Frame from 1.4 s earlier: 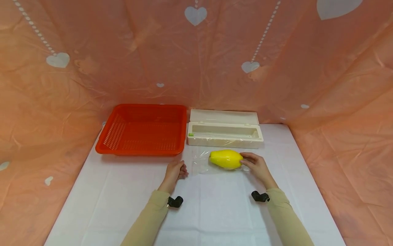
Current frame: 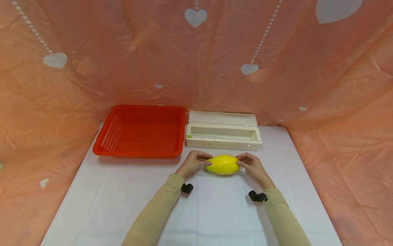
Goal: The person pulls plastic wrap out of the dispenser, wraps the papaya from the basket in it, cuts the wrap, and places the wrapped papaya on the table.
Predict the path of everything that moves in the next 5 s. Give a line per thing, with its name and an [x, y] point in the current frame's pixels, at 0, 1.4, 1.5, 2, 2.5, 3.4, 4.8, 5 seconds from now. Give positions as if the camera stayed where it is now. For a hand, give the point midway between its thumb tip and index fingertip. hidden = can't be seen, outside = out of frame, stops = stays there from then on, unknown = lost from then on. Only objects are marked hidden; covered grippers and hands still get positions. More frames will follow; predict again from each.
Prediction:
yellow papaya: [223, 165] [224, 158] [224, 156] [223, 154] [222, 154] [222, 150] [226, 139] [227, 131]
clear plastic wrap sheet: [222, 163] [223, 157] [223, 156] [223, 154] [222, 154] [222, 150] [225, 142] [226, 135]
left hand: [210, 160] [211, 152] [210, 151] [209, 149] [205, 145] [210, 150] [212, 140] [213, 131]
right hand: [234, 160] [231, 159] [231, 158] [229, 154] [227, 154] [231, 149] [237, 137] [239, 128]

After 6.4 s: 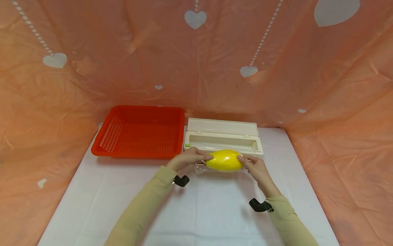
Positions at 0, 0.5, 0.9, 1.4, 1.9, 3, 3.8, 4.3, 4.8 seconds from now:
left hand: [209, 161] [205, 162] [205, 163] [205, 164] [205, 165] [192, 165] [193, 161] [196, 162] [196, 164]
right hand: [237, 157] [233, 162] [233, 165] [243, 166] [243, 162] [243, 161] [247, 161] [246, 160] [249, 157]

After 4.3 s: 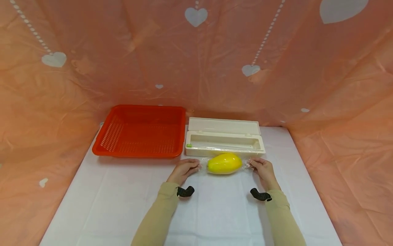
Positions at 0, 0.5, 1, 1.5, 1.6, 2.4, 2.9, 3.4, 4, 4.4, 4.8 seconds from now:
left hand: [197, 162] [197, 163] [194, 165] [192, 165] [192, 166] [188, 159] [187, 153] [189, 150] [190, 148] stops
right hand: [248, 159] [251, 157] [253, 157] [254, 158] [254, 158] [257, 158] [251, 147] [225, 136] [202, 136] [197, 138] [194, 141]

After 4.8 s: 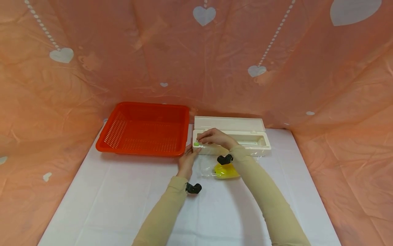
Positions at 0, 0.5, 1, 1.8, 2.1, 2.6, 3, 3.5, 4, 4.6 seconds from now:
green slide cutter: [196, 143] [196, 144] [197, 144] [199, 144] [199, 144] [200, 144] [200, 144] [206, 145] stops
right hand: [197, 140] [195, 142] [195, 144] [199, 145] [199, 144] [199, 146] [201, 146] [206, 146] [208, 145] [209, 145]

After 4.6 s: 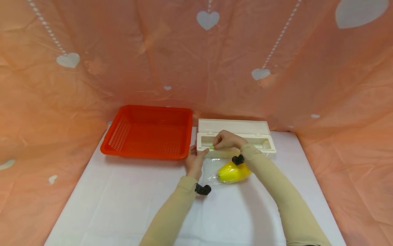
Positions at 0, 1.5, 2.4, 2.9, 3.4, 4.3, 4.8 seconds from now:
green slide cutter: [212, 147] [213, 147] [253, 147] [257, 148] [257, 149] [269, 150] [270, 149]
right hand: [212, 148] [212, 148] [251, 148] [256, 148] [255, 148] [269, 149] [261, 161]

